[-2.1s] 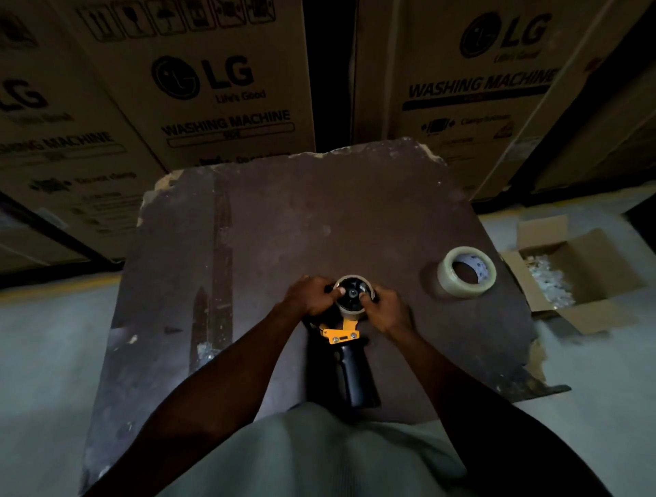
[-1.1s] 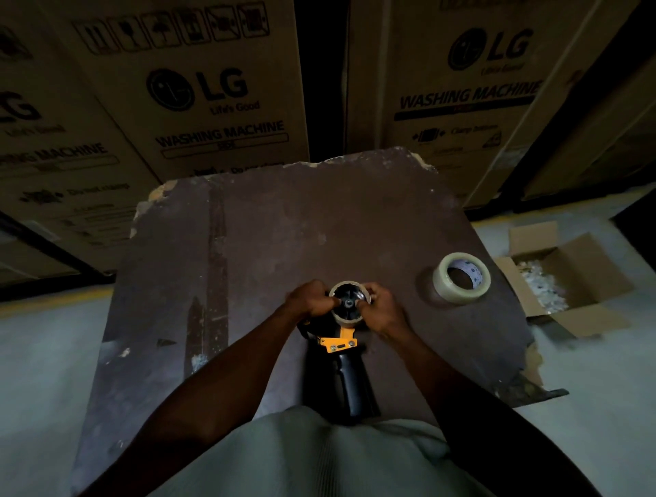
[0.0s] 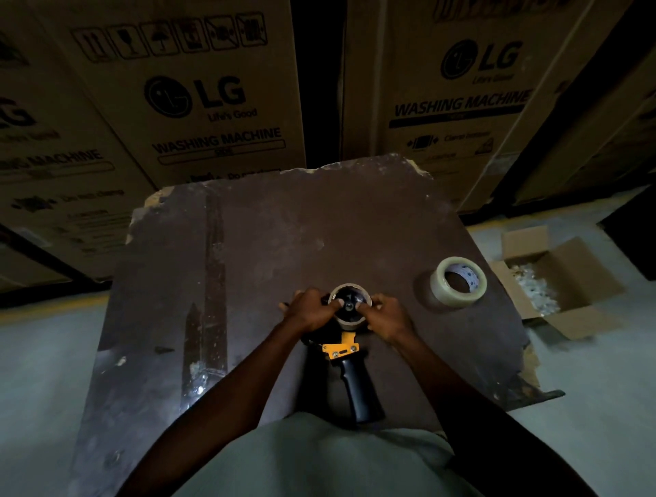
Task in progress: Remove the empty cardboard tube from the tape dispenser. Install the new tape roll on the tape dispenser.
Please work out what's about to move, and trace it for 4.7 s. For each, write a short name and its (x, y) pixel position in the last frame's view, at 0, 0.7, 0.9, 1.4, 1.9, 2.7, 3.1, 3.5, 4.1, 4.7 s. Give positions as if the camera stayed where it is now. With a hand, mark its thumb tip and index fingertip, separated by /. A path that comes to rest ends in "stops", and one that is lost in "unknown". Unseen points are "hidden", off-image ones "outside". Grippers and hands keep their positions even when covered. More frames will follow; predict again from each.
orange and black tape dispenser: (343, 344) (345, 346) (345, 345) (344, 347) (346, 350) (353, 354) (356, 353) (360, 350) (362, 350) (347, 360)
empty cardboard tube: (350, 304) (351, 305) (351, 303) (353, 304) (369, 298) (475, 357) (477, 359) stops
clear tape roll: (458, 282) (458, 282) (458, 282) (458, 282) (458, 282) (458, 282) (458, 282) (457, 279) (422, 283) (364, 312)
left hand: (342, 299)/(332, 313) (343, 322)/(341, 287) (344, 321)/(343, 286) (347, 320)/(349, 285) (360, 316)/(358, 273) (396, 333)/(388, 301) (395, 324)/(387, 298) (392, 316)/(383, 294) (369, 324)/(356, 307) (347, 330)/(337, 309)
right hand: (355, 306)/(359, 311) (357, 331)/(355, 294) (354, 328)/(354, 290) (356, 325)/(356, 287) (364, 320)/(373, 277) (460, 376)/(483, 347) (466, 336)/(504, 308) (445, 293)/(475, 254) (411, 301)/(430, 248) (355, 347)/(374, 270)

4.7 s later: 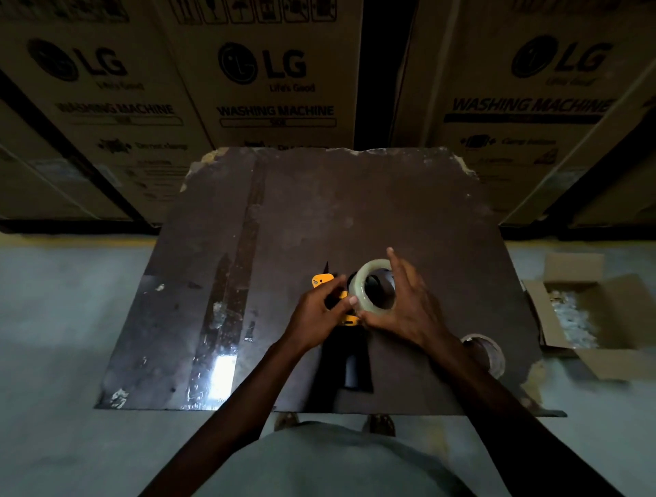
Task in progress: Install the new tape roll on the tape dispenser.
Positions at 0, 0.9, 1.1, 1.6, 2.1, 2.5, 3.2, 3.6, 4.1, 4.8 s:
clear tape roll: (374, 287) (363, 288) (363, 289) (363, 301) (362, 304) (362, 301) (364, 298) (367, 295) (367, 303) (372, 274)
left hand: (354, 297)/(349, 278) (334, 289)/(339, 279) (333, 286)/(335, 283) (337, 282)/(337, 283) (346, 281)/(343, 280) (349, 272)/(354, 263) (350, 281)/(353, 272) (348, 275)/(353, 270) (333, 263)/(336, 266) (323, 272)/(324, 271)
right hand: (358, 314)/(391, 249) (346, 317)/(378, 245) (348, 318)/(377, 245) (352, 321)/(375, 258) (356, 322)/(371, 260) (351, 304)/(365, 262) (353, 294)/(362, 254) (356, 301)/(372, 252) (362, 319)/(361, 261) (363, 303)/(377, 237)

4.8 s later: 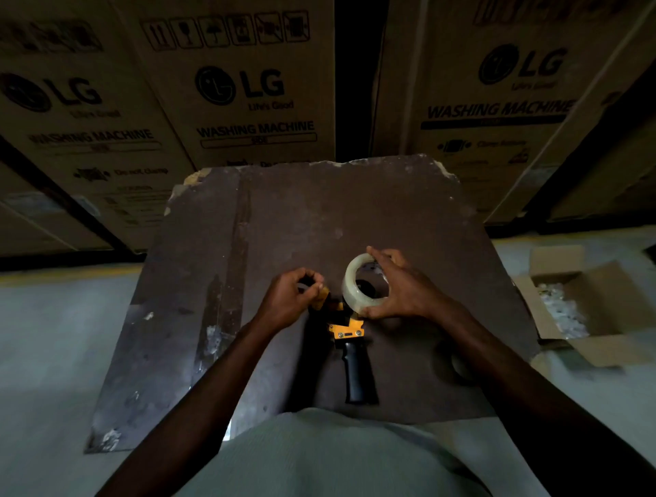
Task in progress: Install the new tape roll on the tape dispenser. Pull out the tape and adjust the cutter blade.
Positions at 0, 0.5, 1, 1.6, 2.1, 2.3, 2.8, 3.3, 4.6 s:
orange and black tape dispenser: (347, 330) (347, 330) (343, 326) (347, 320) (348, 316) (347, 316) (349, 319) (349, 325) (346, 330)
clear tape roll: (368, 284) (356, 289) (355, 289) (360, 289) (360, 289) (358, 289) (360, 291) (360, 299) (361, 300)
left hand: (319, 286)/(319, 284) (316, 298)/(314, 295) (340, 293)/(340, 268) (346, 294)/(343, 264) (342, 292)/(339, 266) (337, 290)/(336, 266) (340, 293)/(338, 269) (345, 304)/(342, 282) (330, 336)/(322, 338)
right hand: (361, 314)/(369, 246) (350, 318)/(358, 256) (350, 318)/(355, 258) (374, 284)/(370, 285) (370, 272)/(367, 282) (365, 264)/(367, 293) (368, 270)/(377, 288) (375, 278)/(380, 290) (347, 344)/(355, 363)

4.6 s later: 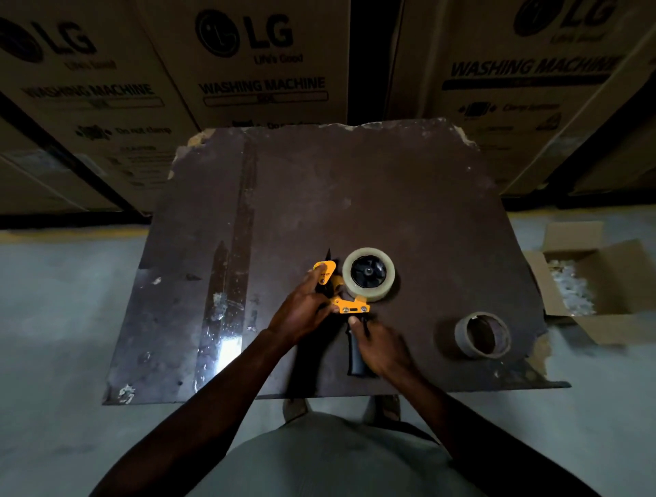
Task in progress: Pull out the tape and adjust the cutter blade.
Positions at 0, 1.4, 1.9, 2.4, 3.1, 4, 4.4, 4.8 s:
left hand: (335, 308)/(327, 309) (329, 307)/(324, 307) (299, 308)/(294, 310) (296, 284)/(296, 284) (305, 281)/(309, 280) (318, 285)/(317, 285) stops
right hand: (352, 316)/(359, 334) (350, 320)/(346, 335) (353, 322)/(352, 336) (356, 326)/(357, 342) (357, 327)/(358, 342) (336, 330)/(335, 304) (327, 319)/(333, 312) (332, 312)/(335, 310)

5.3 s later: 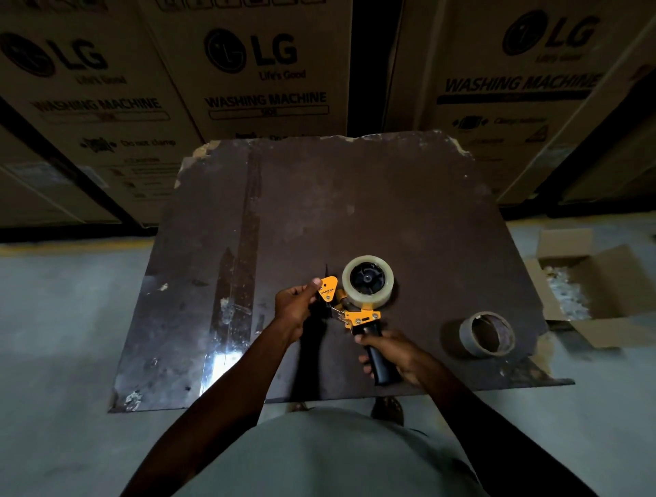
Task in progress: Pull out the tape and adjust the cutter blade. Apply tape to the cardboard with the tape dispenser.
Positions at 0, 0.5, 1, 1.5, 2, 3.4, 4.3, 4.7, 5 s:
orange and black tape dispenser: (358, 315) (367, 320) (389, 332) (379, 354) (390, 368) (435, 440) (443, 465) (461, 484) (459, 451)
clear tape roll: (367, 281) (378, 284) (392, 291) (378, 329) (390, 344) (430, 421) (446, 435) (474, 436) (483, 404)
left hand: (321, 282)/(322, 291) (318, 289)/(315, 292) (338, 298)/(341, 301) (337, 300)/(338, 302) (343, 298)/(347, 291) (365, 394)/(393, 365) (369, 398)/(399, 367) (375, 416)/(406, 374) (387, 396)/(405, 365)
right hand: (355, 340)/(358, 346) (370, 350)/(371, 352) (393, 353)/(404, 346) (387, 381)/(404, 379) (399, 399)/(414, 398) (444, 489)/(453, 490) outside outside outside

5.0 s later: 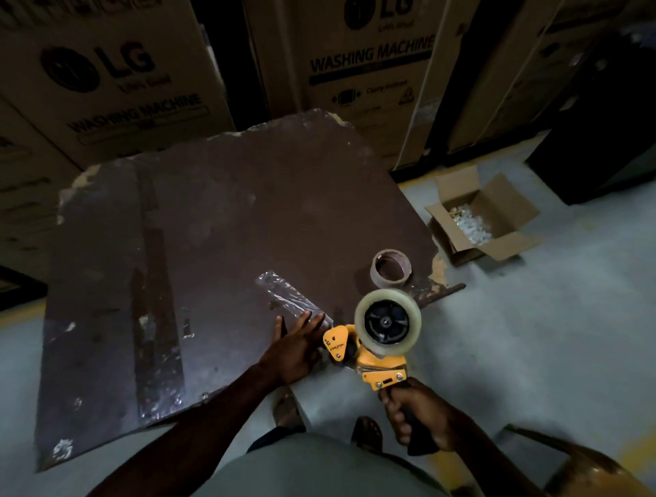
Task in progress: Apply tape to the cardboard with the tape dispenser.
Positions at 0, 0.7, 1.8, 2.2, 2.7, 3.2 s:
orange and black tape dispenser: (377, 367) (286, 257) (301, 207) (292, 204) (280, 204) (270, 212)
clear tape roll: (387, 322) (299, 215) (290, 167) (285, 163) (282, 168) (275, 191)
left hand: (319, 349)/(328, 318) (236, 262)/(229, 235) (236, 199)/(233, 193) (227, 197)/(226, 194) (202, 182)/(204, 189) (227, 219)/(232, 223)
right hand: (390, 412)/(389, 406) (292, 290)/(286, 286) (325, 229)/(320, 229) (314, 230)/(309, 230) (291, 228)/(289, 228) (277, 232)/(275, 231)

